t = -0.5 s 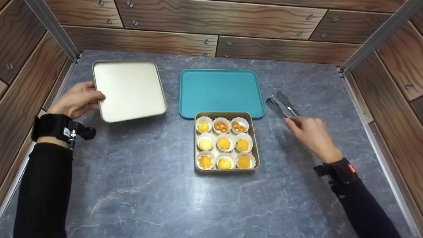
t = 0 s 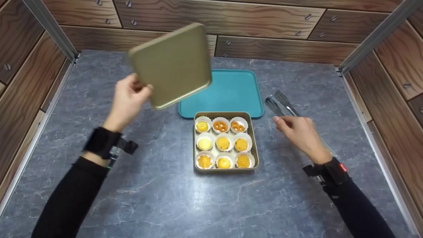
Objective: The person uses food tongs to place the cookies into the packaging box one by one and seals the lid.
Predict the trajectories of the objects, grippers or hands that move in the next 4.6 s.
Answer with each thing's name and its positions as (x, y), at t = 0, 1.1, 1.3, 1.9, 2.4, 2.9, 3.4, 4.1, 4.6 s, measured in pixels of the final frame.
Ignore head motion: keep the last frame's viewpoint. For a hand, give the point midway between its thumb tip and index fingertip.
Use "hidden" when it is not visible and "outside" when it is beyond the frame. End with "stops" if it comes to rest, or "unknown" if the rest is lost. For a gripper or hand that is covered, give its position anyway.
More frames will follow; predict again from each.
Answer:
square gold tin lid: (172, 65) (231, 130) (230, 130) (228, 132) (226, 138) stops
left hand: (159, 88) (217, 129) (211, 120) (204, 129) (204, 139) (204, 138) (204, 126) (224, 120) (223, 121)
right hand: (279, 122) (263, 124) (262, 125) (260, 129) (258, 133) (258, 134) (257, 128) (233, 124) (233, 125)

